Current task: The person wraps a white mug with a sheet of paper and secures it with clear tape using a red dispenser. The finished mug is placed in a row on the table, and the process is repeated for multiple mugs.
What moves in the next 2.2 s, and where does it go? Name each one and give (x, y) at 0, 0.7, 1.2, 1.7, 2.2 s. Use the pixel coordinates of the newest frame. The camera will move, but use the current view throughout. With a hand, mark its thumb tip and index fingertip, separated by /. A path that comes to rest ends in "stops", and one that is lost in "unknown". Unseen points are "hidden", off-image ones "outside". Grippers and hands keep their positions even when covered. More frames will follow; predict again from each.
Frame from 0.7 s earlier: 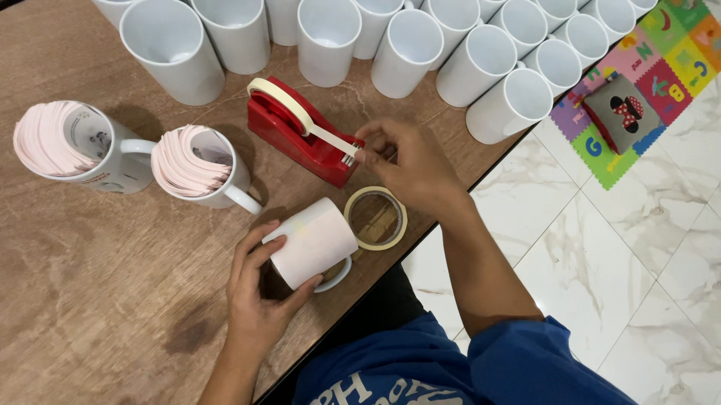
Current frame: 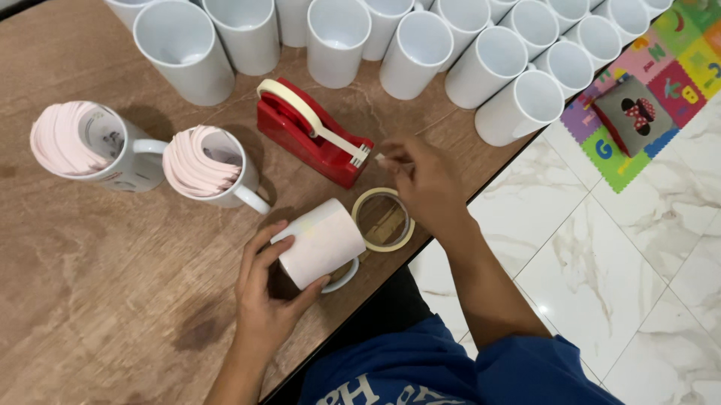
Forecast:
small piece of tape: (381, 159) (337, 267) hidden hidden hidden
right hand: (390, 162)/(382, 147) (339, 269)/(377, 275) (336, 268)/(369, 265) (335, 268)/(371, 256) (336, 264)/(374, 237)

